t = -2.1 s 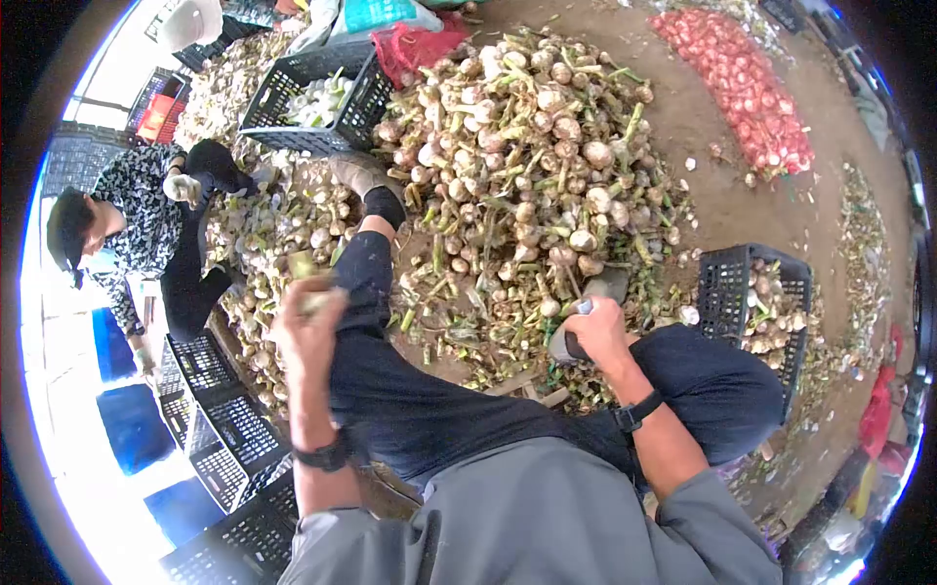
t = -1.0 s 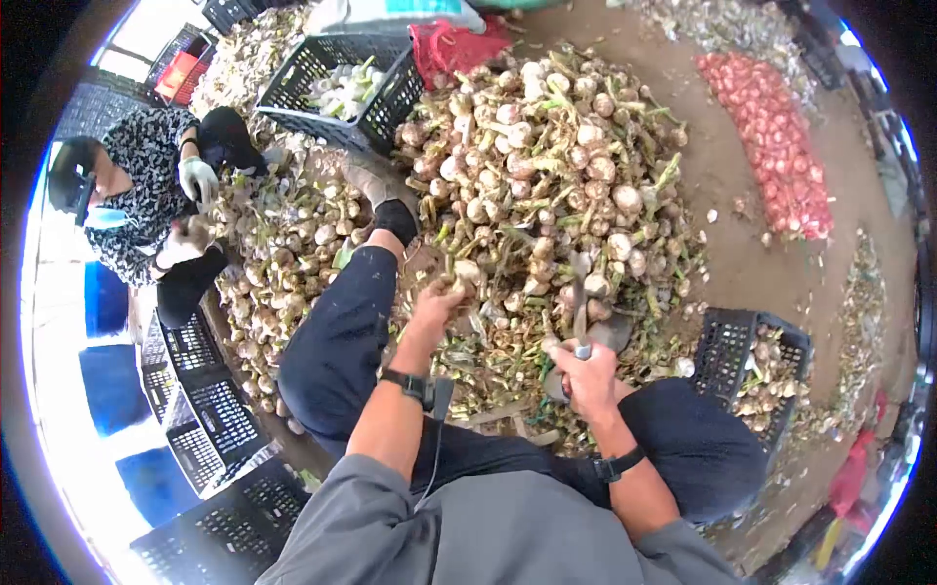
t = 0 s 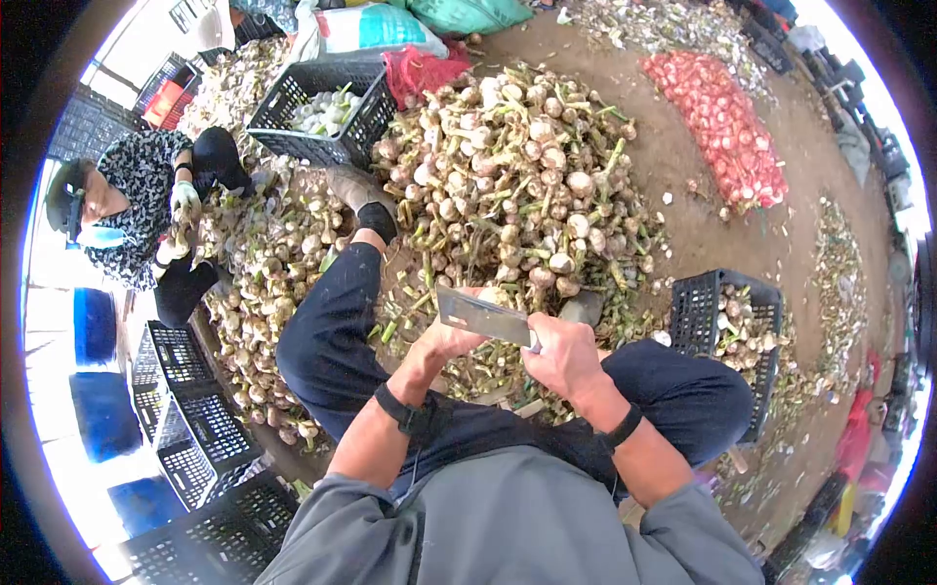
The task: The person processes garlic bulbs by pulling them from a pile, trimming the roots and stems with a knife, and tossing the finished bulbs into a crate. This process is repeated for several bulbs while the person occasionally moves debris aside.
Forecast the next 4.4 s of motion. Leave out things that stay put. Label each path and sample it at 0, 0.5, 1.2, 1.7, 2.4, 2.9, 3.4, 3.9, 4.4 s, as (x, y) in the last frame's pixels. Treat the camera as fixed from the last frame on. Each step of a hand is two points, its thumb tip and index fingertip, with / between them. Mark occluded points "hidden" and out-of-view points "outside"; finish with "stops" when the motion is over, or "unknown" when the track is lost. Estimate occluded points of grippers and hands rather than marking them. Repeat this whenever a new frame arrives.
steel cleaver knife: (489, 319) (488, 316) (563, 275) (560, 257) (481, 285) (553, 296) (573, 257) (572, 267) (528, 266)
garlic bulb with stem: (492, 300) (486, 297) (489, 299) (519, 309) (467, 301) (401, 271) hidden hidden hidden
left hand: (499, 322)/(493, 314) (497, 319)/(497, 306) (497, 322)/(492, 307) (501, 304)/(497, 277) (485, 310)/(480, 296) (411, 271)/(415, 259) (400, 266)/(387, 261) (434, 261)/(420, 256) (465, 283)/(472, 256)
right hand: (525, 347)/(534, 336) (528, 342)/(532, 326) (546, 312)/(552, 309) (528, 287)/(519, 293) (505, 318)/(513, 312) (545, 320)/(553, 320) (545, 294)/(548, 294) (549, 299)/(552, 299) (524, 303)/(533, 303)

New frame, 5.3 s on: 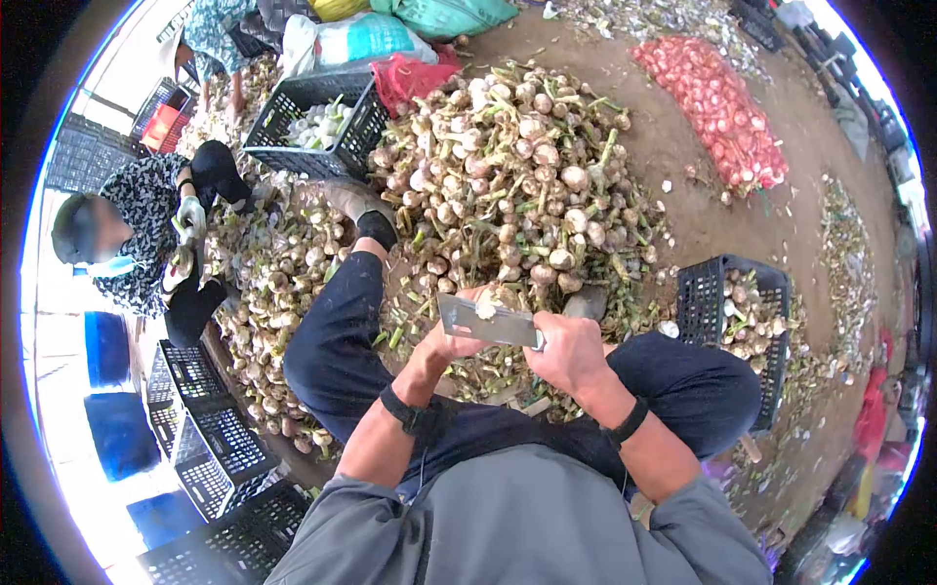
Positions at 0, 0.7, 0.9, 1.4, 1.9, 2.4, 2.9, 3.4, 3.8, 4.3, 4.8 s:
steel cleaver knife: (492, 323) (548, 270) (568, 264) (519, 283) (563, 271) (577, 267) (553, 254) (514, 297) (491, 337) (552, 286) (531, 289)
garlic bulb with stem: (493, 300) (511, 311) (511, 316) (488, 310) (262, 302) hidden hidden hidden hidden hidden hidden
garlic bulb with stem: hidden hidden hidden hidden hidden (456, 275) (519, 292) (496, 319) (494, 319) (494, 320) (458, 300)
left hand: (509, 338)/(505, 305) (515, 329)/(511, 278) (520, 322)/(512, 268) (512, 306)/(514, 297) (285, 280)/(268, 273) (465, 278)/(463, 287) (489, 329)/(487, 321) (516, 338)/(508, 323) (503, 343)/(495, 345) (517, 343)/(507, 318) (462, 294)/(462, 279)
right hand: (526, 346)/(537, 332) (533, 305)/(526, 317) (534, 307)/(529, 310) (529, 318)/(537, 319) (548, 315)/(553, 313) (554, 302)/(557, 303) (535, 284)/(532, 294) (524, 335)/(529, 327) (521, 359)/(530, 351) (539, 327)/(540, 327) (515, 325)/(521, 335)

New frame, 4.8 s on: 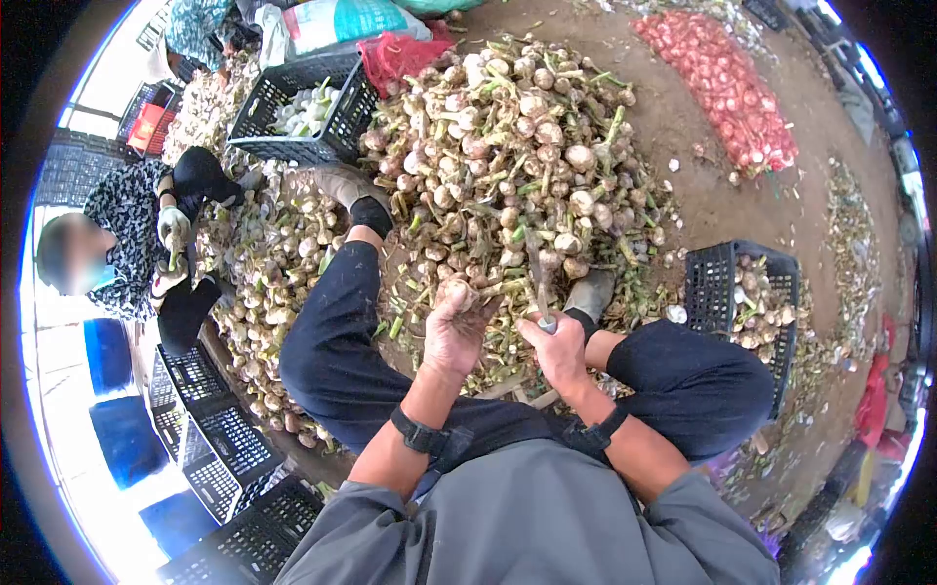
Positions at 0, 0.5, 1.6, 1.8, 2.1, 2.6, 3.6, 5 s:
steel cleaver knife: (537, 281) (531, 299) (556, 264) (530, 284) (483, 294) (486, 315) (530, 297) (627, 250)
garlic bulb with stem: hidden hidden (437, 264) (452, 259) (473, 292) (486, 300) (494, 320) hidden
left hand: (463, 290)/(463, 273) (473, 281)/(464, 269) (451, 268)/(438, 268) (472, 263)/(455, 254) (491, 297)/(479, 286) (506, 318)/(492, 301) (496, 350)/(502, 339) (535, 316)/(525, 299)
right hand: (521, 320)/(527, 330) (523, 327)/(530, 323) (539, 295)/(542, 302) (526, 303)/(535, 302) (516, 320)/(525, 313) (523, 336)/(533, 327) (542, 327)/(545, 320) (599, 274)/(597, 278)

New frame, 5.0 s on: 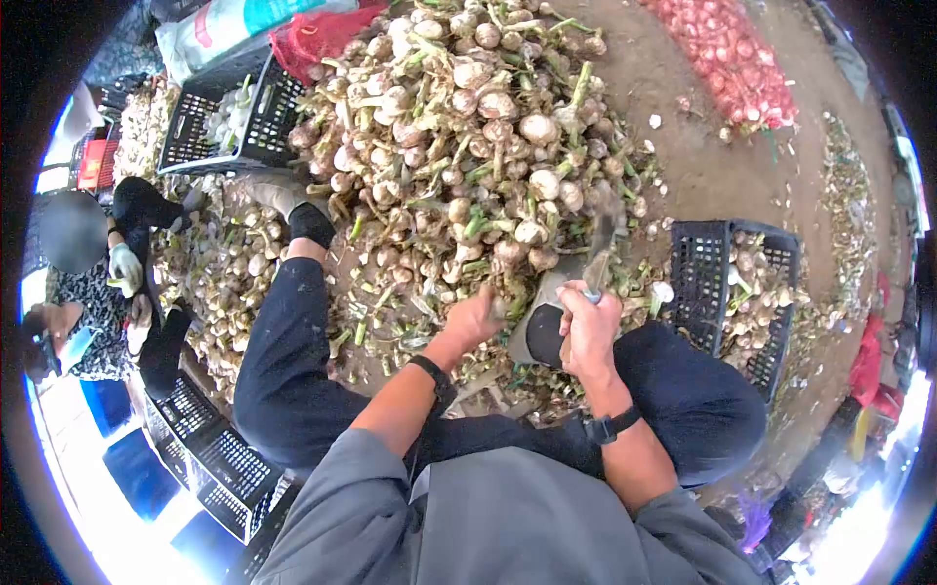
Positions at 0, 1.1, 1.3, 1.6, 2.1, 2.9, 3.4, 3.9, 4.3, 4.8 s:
steel cleaver knife: (599, 256) (433, 384) (488, 327) (471, 334) (509, 338) (504, 282) (511, 267) (498, 287) (442, 372) (451, 371)
garlic bulb with stem: (498, 306) (438, 361) (438, 367) (451, 377) (450, 372) hidden hidden hidden hidden hidden
garlic bulb with stem: hidden hidden hidden hidden hidden (380, 264) (455, 303) (470, 340) (449, 341) (438, 352)
left hand: (500, 320)/(488, 299) (451, 383)/(455, 375) (463, 398)/(455, 381) (465, 403)/(465, 382) (457, 399)/(461, 391) (385, 273)/(376, 276) (427, 330)/(430, 322) (490, 364)/(466, 335) (475, 364)/(457, 358) (467, 380)/(460, 364)
right hand: (564, 289)/(563, 292) (478, 397)/(486, 388) (513, 360)/(521, 349) (500, 370)/(503, 351) (514, 367)/(519, 356) (508, 334)/(515, 328) (495, 307)/(496, 326) (483, 342)/(490, 341) (483, 399)/(490, 387) (489, 383)/(495, 369)

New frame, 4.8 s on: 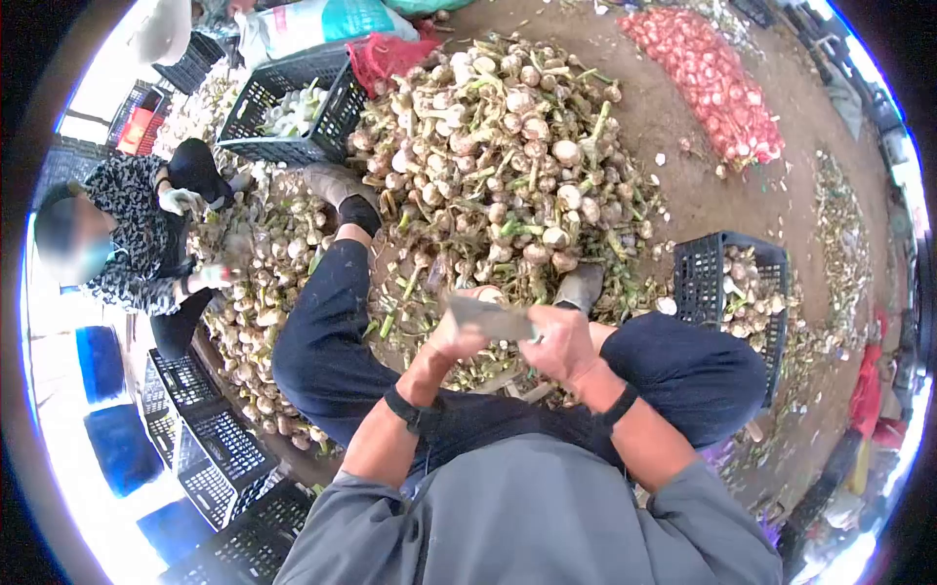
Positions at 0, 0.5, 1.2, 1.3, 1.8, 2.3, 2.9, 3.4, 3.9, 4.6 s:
steel cleaver knife: (493, 319) (479, 327) (537, 259) (548, 258) (524, 293) (530, 312) (574, 248) (587, 251) (580, 245) (482, 303)
garlic bulb with stem: (485, 298) (482, 301) (509, 313) (512, 315) (461, 303) (448, 293) hidden hidden hidden hidden
garlic bulb with stem: hidden hidden hidden hidden hidden hidden hidden (496, 210) (513, 234) (485, 290)
left hand: (507, 326)/(503, 310) (492, 332)/(490, 305) (529, 340)/(509, 295) (520, 339)/(510, 289) (477, 297)/(468, 285) (449, 287)/(453, 266) (401, 241)/(408, 234) (503, 225)/(492, 196) (519, 237)/(517, 232) (496, 307)/(481, 294)
right hand: (526, 331)/(531, 319) (518, 343)/(527, 330) (520, 300)/(519, 312) (522, 302)/(521, 311) (517, 321)/(522, 318) (525, 327)/(534, 327) (549, 285)/(549, 288) (560, 280)/(558, 284) (561, 278)/(564, 281) (524, 329)/(530, 320)

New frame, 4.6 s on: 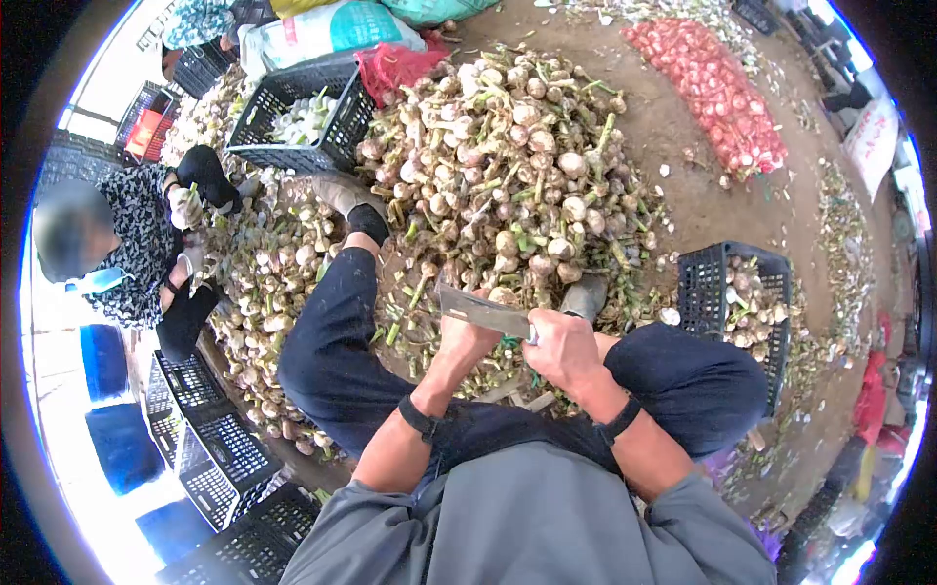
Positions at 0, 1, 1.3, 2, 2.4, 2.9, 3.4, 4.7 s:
steel cleaver knife: (488, 313) (514, 310) (557, 304) (625, 255) (616, 253) (578, 251) (499, 324) (542, 270)
garlic bulb with stem: (490, 300) (495, 332) (460, 309) hidden hidden hidden hidden hidden
garlic bulb with stem: hidden hidden hidden (510, 237) (498, 237) (532, 298) (499, 313) (510, 321)
left hand: (502, 317)/(487, 304) (496, 355)/(513, 345) (457, 326)/(475, 311) (522, 270)/(513, 236) (521, 260)/(505, 245) (530, 329)/(525, 284) (517, 336)/(508, 329) (520, 350)/(508, 293)
right hand: (528, 339)/(535, 330) (535, 334)/(535, 325) (563, 327)/(569, 323) (592, 278)/(591, 279) (588, 277)/(586, 279) (551, 286)/(548, 293) (528, 354)/(537, 344) (528, 313)/(523, 320)

